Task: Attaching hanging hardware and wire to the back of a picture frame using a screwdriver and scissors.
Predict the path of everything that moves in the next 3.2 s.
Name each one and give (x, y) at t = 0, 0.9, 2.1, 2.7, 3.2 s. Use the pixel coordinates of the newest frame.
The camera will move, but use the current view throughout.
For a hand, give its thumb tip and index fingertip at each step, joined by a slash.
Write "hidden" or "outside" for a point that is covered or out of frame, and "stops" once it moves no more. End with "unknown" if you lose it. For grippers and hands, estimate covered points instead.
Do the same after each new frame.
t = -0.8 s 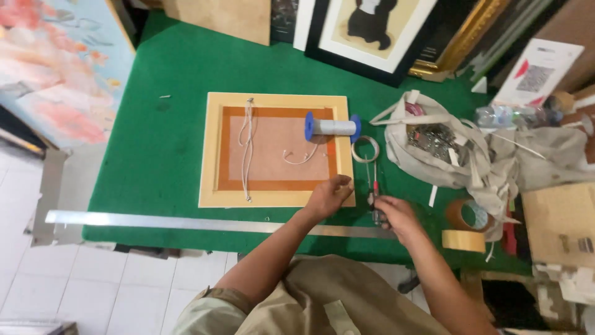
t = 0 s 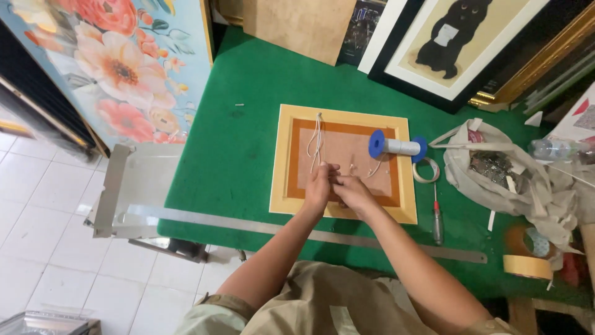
small dark-handled scissors: (336, 177) (334, 132) (303, 121) stops
left hand: (323, 164)/(338, 168) (311, 120)/(310, 122) (292, 122)/(295, 124) stops
right hand: (328, 185)/(324, 186) (332, 135)/(334, 148) (302, 122)/(306, 131) (299, 119)/(304, 129) (297, 121)/(302, 131)

